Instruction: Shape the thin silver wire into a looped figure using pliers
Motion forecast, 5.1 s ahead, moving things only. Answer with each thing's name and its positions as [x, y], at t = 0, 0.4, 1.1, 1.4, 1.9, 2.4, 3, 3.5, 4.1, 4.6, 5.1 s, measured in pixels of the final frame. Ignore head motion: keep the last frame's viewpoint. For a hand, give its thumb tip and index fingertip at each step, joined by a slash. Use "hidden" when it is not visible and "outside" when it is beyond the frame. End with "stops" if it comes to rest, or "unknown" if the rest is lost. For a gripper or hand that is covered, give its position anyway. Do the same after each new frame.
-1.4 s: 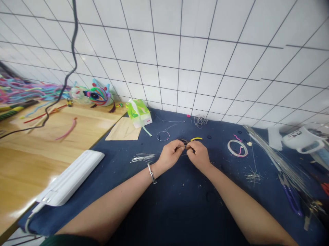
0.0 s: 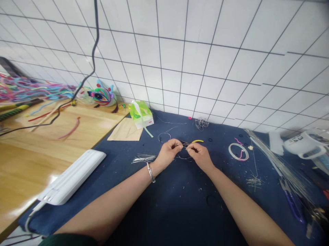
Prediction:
looped silver wire figure: [184, 152] [184, 154] [184, 159] [184, 160] [182, 156] [183, 151] [186, 146] [187, 152] [184, 148] [186, 152] [187, 153]
left hand: [182, 146]/[182, 148] [184, 147]/[185, 148] [184, 149]/[183, 141] [185, 150]/[183, 141] [182, 146]/[180, 141] [178, 140]/[178, 144] [181, 143]/[179, 143] [182, 148]/[182, 149] [180, 144]/[179, 145] [182, 147]/[180, 147] [181, 148]/[182, 149]
right hand: [190, 150]/[188, 152] [189, 151]/[187, 153] [189, 155]/[184, 148] [190, 156]/[186, 150] [191, 150]/[191, 151] [191, 146]/[191, 150] [194, 143]/[193, 146] stops

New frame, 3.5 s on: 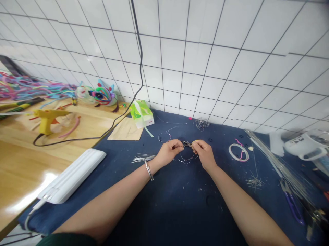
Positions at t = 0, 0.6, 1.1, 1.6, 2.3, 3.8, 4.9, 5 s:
looped silver wire figure: [187, 152] [184, 148] [186, 152] [188, 153] [188, 154] [185, 156] [172, 151] [172, 149]
left hand: [182, 148]/[182, 150] [180, 144]/[179, 145] [182, 147]/[181, 147] [182, 148]/[182, 149] [182, 150]/[182, 151] [182, 149]/[184, 148] [174, 142]/[173, 141] [174, 140]/[173, 140]
right hand: [195, 144]/[193, 146] [196, 144]/[193, 146] [194, 145]/[192, 147] [194, 144]/[192, 147] [194, 145]/[192, 147] [190, 147]/[188, 148] [178, 144]/[177, 144] [181, 143]/[178, 142]

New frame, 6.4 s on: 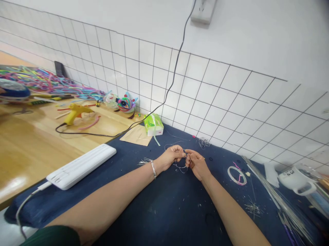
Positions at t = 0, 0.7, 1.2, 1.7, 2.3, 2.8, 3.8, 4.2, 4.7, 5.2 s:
left hand: [185, 154]/[183, 153] [187, 155]/[184, 153] [186, 153]/[184, 150] [187, 154]/[188, 150] [188, 156]/[190, 156] [187, 154]/[189, 154] [176, 149]/[178, 148] [178, 168]/[185, 161] [179, 164]/[185, 155] [179, 163]/[183, 157]
right hand: [191, 155]/[187, 151] [194, 153]/[190, 152] [192, 154]/[190, 156] [191, 155]/[190, 157] [192, 155]/[190, 158] [191, 155]/[189, 157] [189, 162]/[188, 164] [190, 165]/[188, 164] [188, 163]/[187, 160] [184, 163]/[184, 158]

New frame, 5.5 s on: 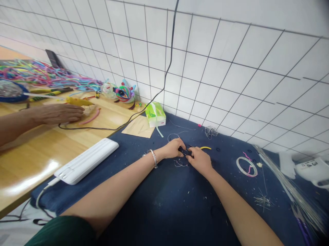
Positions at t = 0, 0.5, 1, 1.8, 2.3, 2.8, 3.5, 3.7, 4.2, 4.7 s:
left hand: [183, 156]/[186, 150] [183, 156]/[187, 148] [184, 151]/[186, 152] [187, 149]/[188, 150] [186, 149]/[189, 153] [188, 148]/[189, 149] [187, 145]/[187, 146] [187, 147]/[187, 148] [188, 148]/[190, 146] [185, 146]/[187, 146]
right hand: [188, 157]/[189, 152] [189, 156]/[189, 152] [190, 155]/[189, 152] [193, 152]/[190, 152] [192, 153]/[190, 154] [194, 150]/[192, 148] stops

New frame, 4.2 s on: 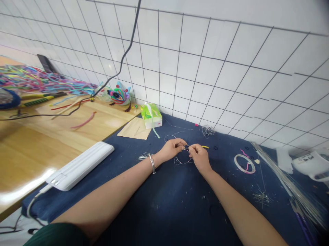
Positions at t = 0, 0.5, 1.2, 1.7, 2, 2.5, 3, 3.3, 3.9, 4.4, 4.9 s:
looped silver wire figure: [183, 156] [183, 155] [182, 156] [181, 156] [181, 156] [181, 153] [179, 156] [180, 155] [177, 152] [181, 146] [174, 154]
left hand: [184, 148]/[187, 146] [181, 146]/[183, 146] [185, 150]/[185, 149] [184, 149]/[185, 151] [184, 149]/[186, 152] [183, 145]/[182, 146] [183, 146]/[184, 148] [184, 145]/[183, 147] [181, 141]/[180, 144] [178, 138]/[180, 138] [172, 139]/[172, 139]

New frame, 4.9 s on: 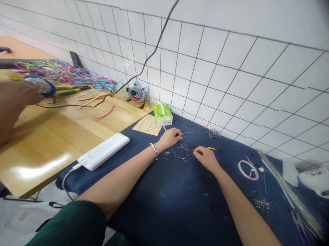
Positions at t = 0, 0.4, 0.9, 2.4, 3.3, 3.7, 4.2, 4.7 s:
looped silver wire figure: [182, 152] [179, 152] [179, 153] [172, 150] [172, 151] [173, 151] [173, 146] [174, 145]
left hand: [181, 138]/[182, 138] [176, 159]/[179, 160] [174, 153]/[173, 153] [166, 146]/[168, 146] [169, 153]/[169, 148] [167, 152]/[171, 147] [169, 147]/[169, 147] [168, 149]/[169, 151]
right hand: [196, 153]/[194, 155] [186, 150]/[183, 148] [183, 148]/[182, 146] [179, 146]/[178, 143] [183, 149]/[178, 144] [182, 150]/[179, 144] [177, 152]/[176, 148] [178, 153]/[176, 151]

